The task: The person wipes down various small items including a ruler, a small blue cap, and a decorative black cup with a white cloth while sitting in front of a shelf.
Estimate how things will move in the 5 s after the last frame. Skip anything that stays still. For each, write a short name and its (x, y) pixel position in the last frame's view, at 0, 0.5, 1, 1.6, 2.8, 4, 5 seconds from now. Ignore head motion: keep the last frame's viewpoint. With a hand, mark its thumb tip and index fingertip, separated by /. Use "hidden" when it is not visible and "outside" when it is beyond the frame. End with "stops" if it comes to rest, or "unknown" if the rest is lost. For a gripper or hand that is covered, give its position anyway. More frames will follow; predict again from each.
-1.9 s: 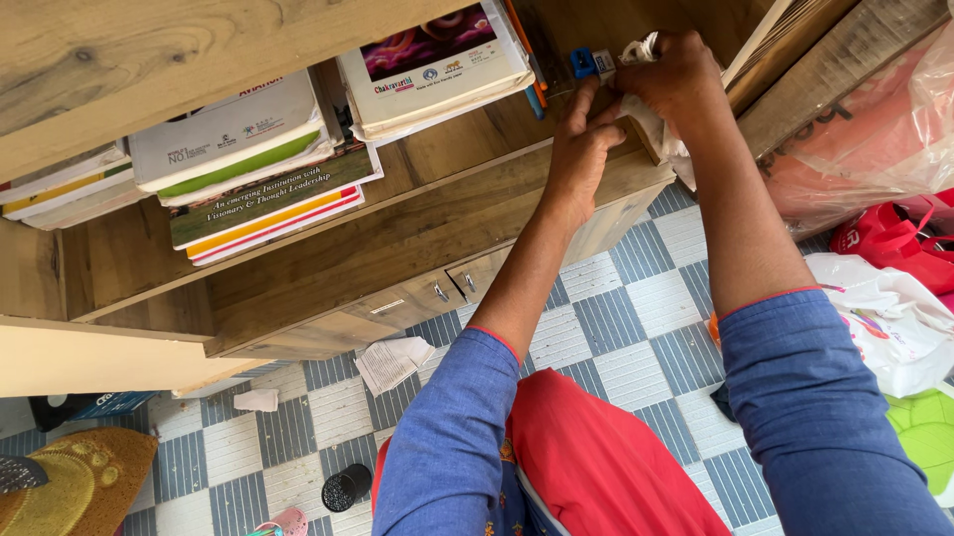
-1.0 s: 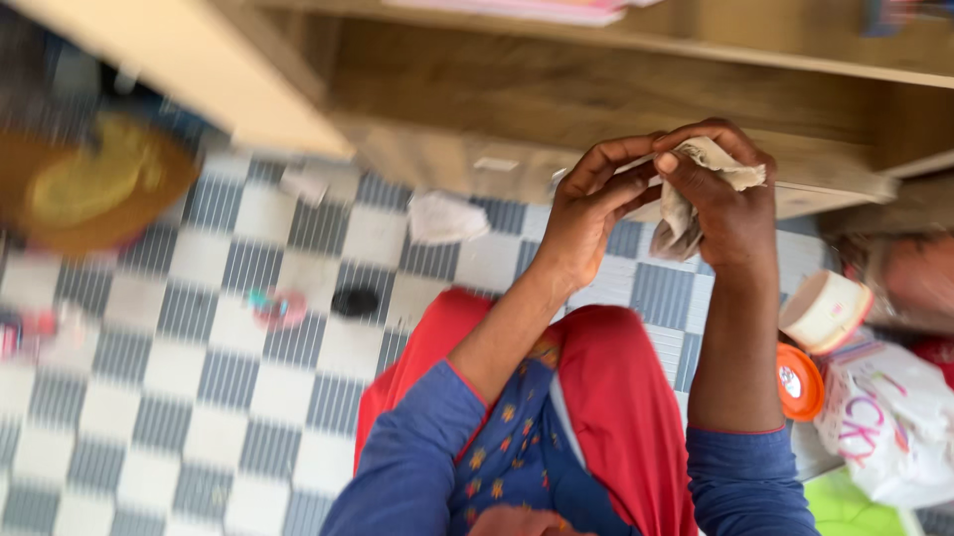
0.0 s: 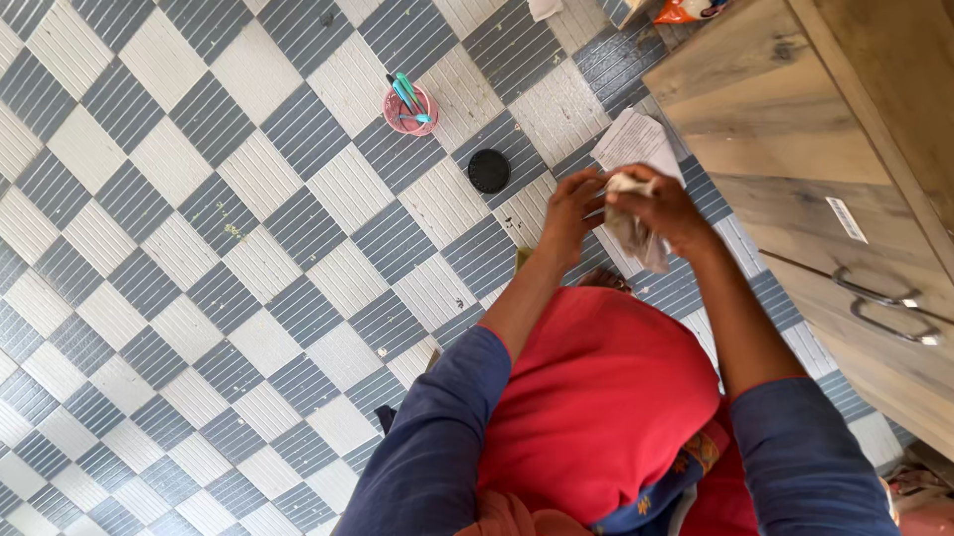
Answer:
white cloth: (634, 220) (625, 227) (624, 233) (671, 219) outside outside outside
black perforated cup: (487, 171) (487, 171) (493, 163) (611, 172) outside outside outside
left hand: (590, 185)/(593, 175) (496, 179)/(506, 190) (495, 178)/(508, 186) (594, 185)/(589, 205) outside outside outside
right hand: (610, 199)/(607, 182) (608, 210)/(603, 197) (604, 213)/(600, 202) (658, 200)/(674, 178) outside outside outside

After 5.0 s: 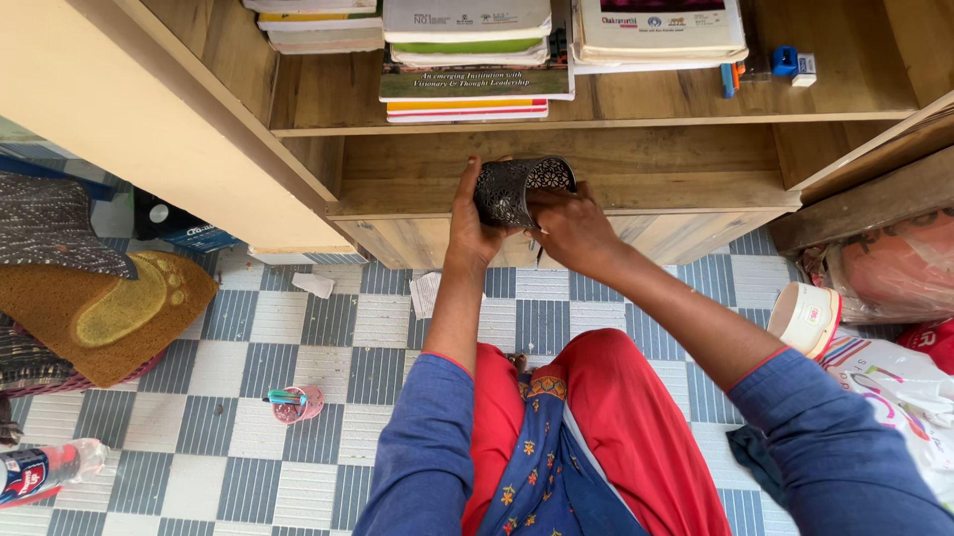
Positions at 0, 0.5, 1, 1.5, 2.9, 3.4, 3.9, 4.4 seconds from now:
white cloth: (538, 231) (539, 224) (524, 223) (601, 211) (615, 178) (535, 238) (623, 200) (573, 221)
black perforated cup: (522, 192) (522, 192) (516, 189) (516, 202) (529, 189) (527, 194) (541, 203) (530, 196)
left hand: (471, 160)/(507, 161) (475, 166)/(502, 166) (465, 168)/(495, 161) (476, 168)/(503, 166) (486, 157)/(504, 159) (482, 163)/(504, 157) (501, 165)/(518, 166) (490, 164)/(513, 160)
right hand: (528, 233)/(525, 216) (520, 235)/(526, 212) (508, 237)/(510, 215) (541, 236)/(525, 224) (562, 210)/(547, 209) (538, 219)/(522, 208) (559, 225)/(547, 214) (549, 204)/(538, 179)

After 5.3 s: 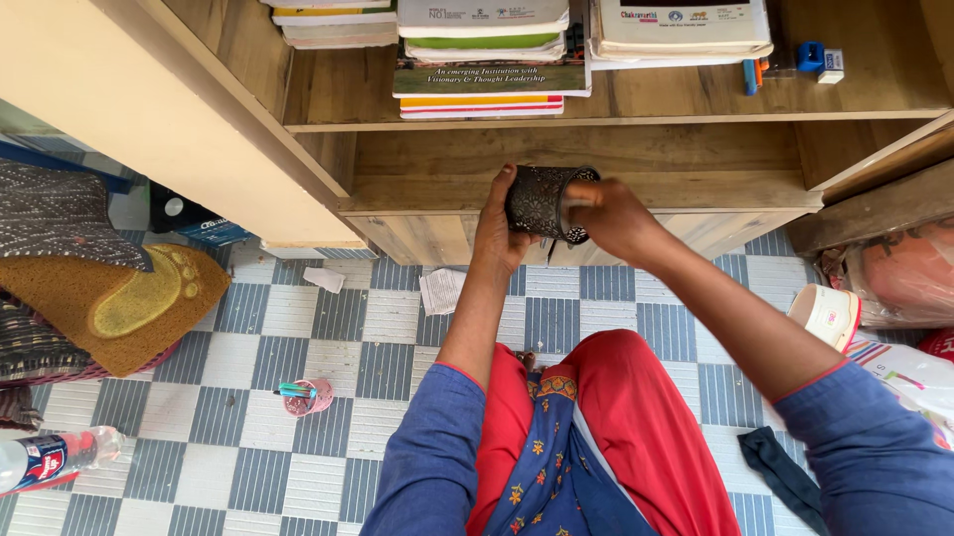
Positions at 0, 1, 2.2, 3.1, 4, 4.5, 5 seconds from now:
white cloth: (572, 213) hidden (609, 188) (581, 193) (623, 167) (603, 179) (591, 212)
black perforated cup: (549, 203) (557, 205) (535, 201) (560, 220) (544, 201) (565, 172) (566, 183)
left hand: (508, 168)/(531, 170) (519, 170)/(537, 169) (494, 178)/(501, 175) (524, 192)/(528, 170) (477, 195)/(509, 183) (504, 168)/(539, 159) (501, 159)/(539, 163)
right hand: (574, 215)/(553, 204) (567, 220)/(559, 222) (630, 190)/(612, 160) (581, 172)/(571, 169) (626, 169)/(623, 143) (601, 159)/(596, 154) (575, 211)/(584, 204)

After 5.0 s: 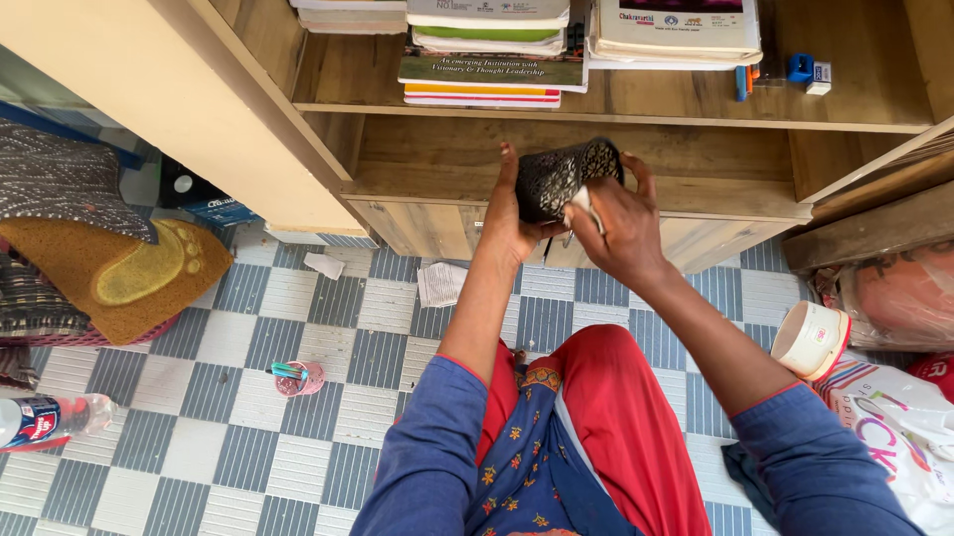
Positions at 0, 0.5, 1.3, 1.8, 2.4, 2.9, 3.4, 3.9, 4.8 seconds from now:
white cloth: (584, 205) (579, 226) (582, 215) (593, 156) (542, 231) (537, 202) (588, 137) (595, 197) (568, 203)
black perforated cup: (565, 180) (561, 199) (558, 197) (546, 187) (551, 175) (549, 165) (559, 174) (543, 175) (550, 172)
left hand: (502, 152)/(541, 160) (516, 156)/(552, 170) (510, 163)/(541, 161) (487, 168)/(535, 172) (493, 181)/(536, 181) (483, 186)/(547, 179) (515, 184)/(567, 176) (523, 187)/(551, 181) (513, 179)/(566, 180)
right hand: (568, 203)/(578, 198) (568, 227)/(582, 205) (561, 226)/(574, 206) (632, 181)/(598, 153) (575, 250)/(538, 241) (573, 227)/(540, 213) (611, 185)/(600, 141) (633, 210)/(607, 189) (579, 233)/(562, 216)

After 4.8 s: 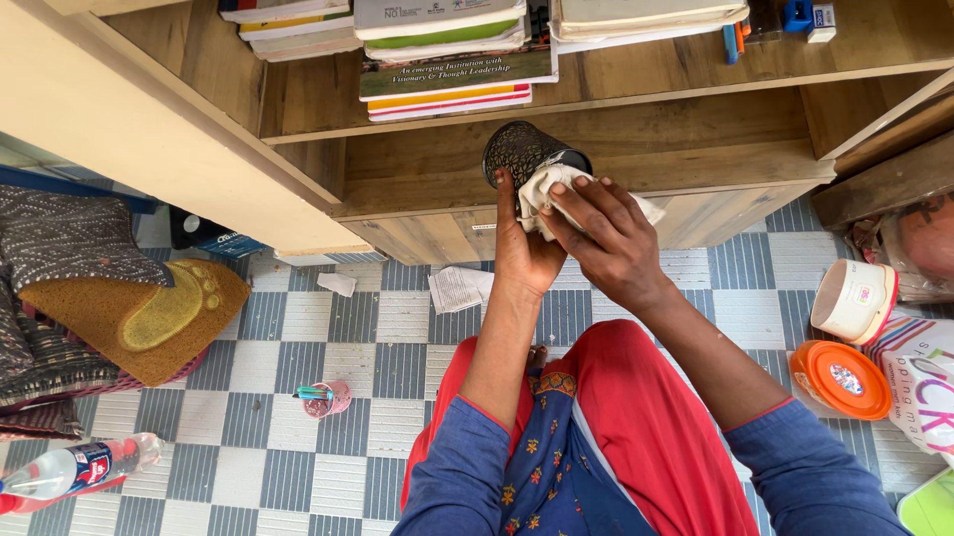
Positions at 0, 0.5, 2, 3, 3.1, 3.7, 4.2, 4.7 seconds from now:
white cloth: (552, 197) (550, 217) (551, 216) (603, 185) (625, 181) (601, 220) (561, 249) (559, 242)
black perforated cup: (532, 164) (530, 164) (526, 169) (525, 180) (537, 183) (562, 200) (544, 209) (543, 205)
left hand: (494, 177)/(551, 169) (491, 177)/(565, 169) (498, 182)/(549, 168) (548, 200)/(524, 175) (570, 217)/(522, 177) (570, 247)/(537, 166) (488, 175)/(517, 161) (487, 176)/(516, 166)
right hand: (567, 226)/(546, 211) (571, 235)/(554, 220) (582, 233)/(558, 214) (637, 206)/(613, 176) (660, 203)/(637, 172) (570, 234)/(589, 223) (549, 253)/(553, 234) (542, 254)/(551, 234)

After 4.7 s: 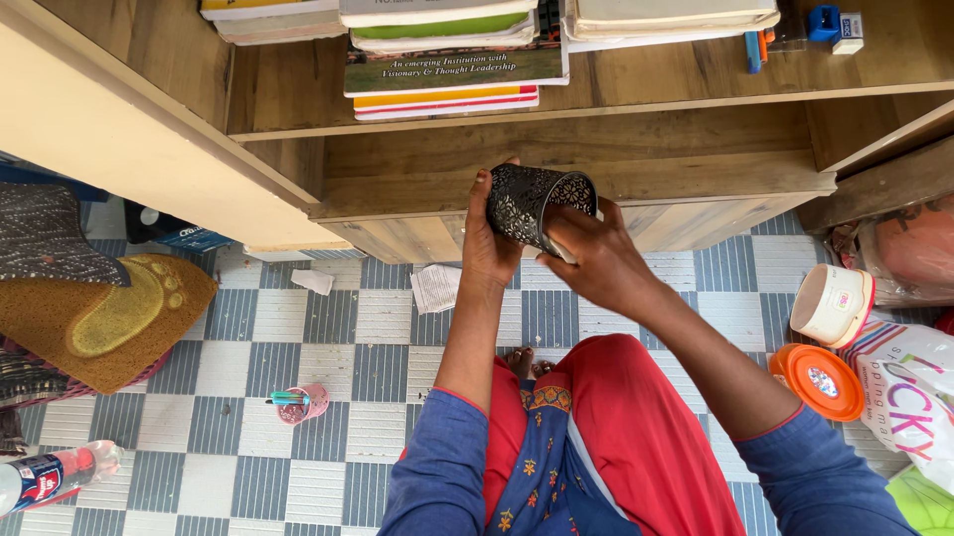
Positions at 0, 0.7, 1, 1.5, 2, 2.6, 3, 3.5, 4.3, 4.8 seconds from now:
white cloth: (558, 247) (551, 242) (552, 217) (626, 207) (579, 244) (660, 233) (676, 233) (680, 235) (709, 178) (682, 183)
black perforated cup: (540, 207) (537, 201) (530, 205) (527, 194) (550, 185) (644, 158) (669, 156) (663, 156) (654, 121) (632, 121)
left hand: (482, 175)/(511, 164) (485, 184)/(507, 179) (484, 192)/(504, 182) (477, 198)/(504, 189) (495, 196)/(531, 180) (574, 173)/(577, 160) (651, 203)/(640, 116) (677, 200)/(635, 114) (671, 166)/(623, 72) (648, 161)/(596, 80)
right hand: (539, 259)/(549, 239) (544, 260)/(536, 224) (559, 238)/(542, 207) (660, 190)/(640, 179) (584, 221)/(590, 184) (669, 197)/(686, 173) (681, 197)/(692, 177) (670, 203)/(682, 183) (662, 175)/(703, 109) (643, 173)/(669, 108)

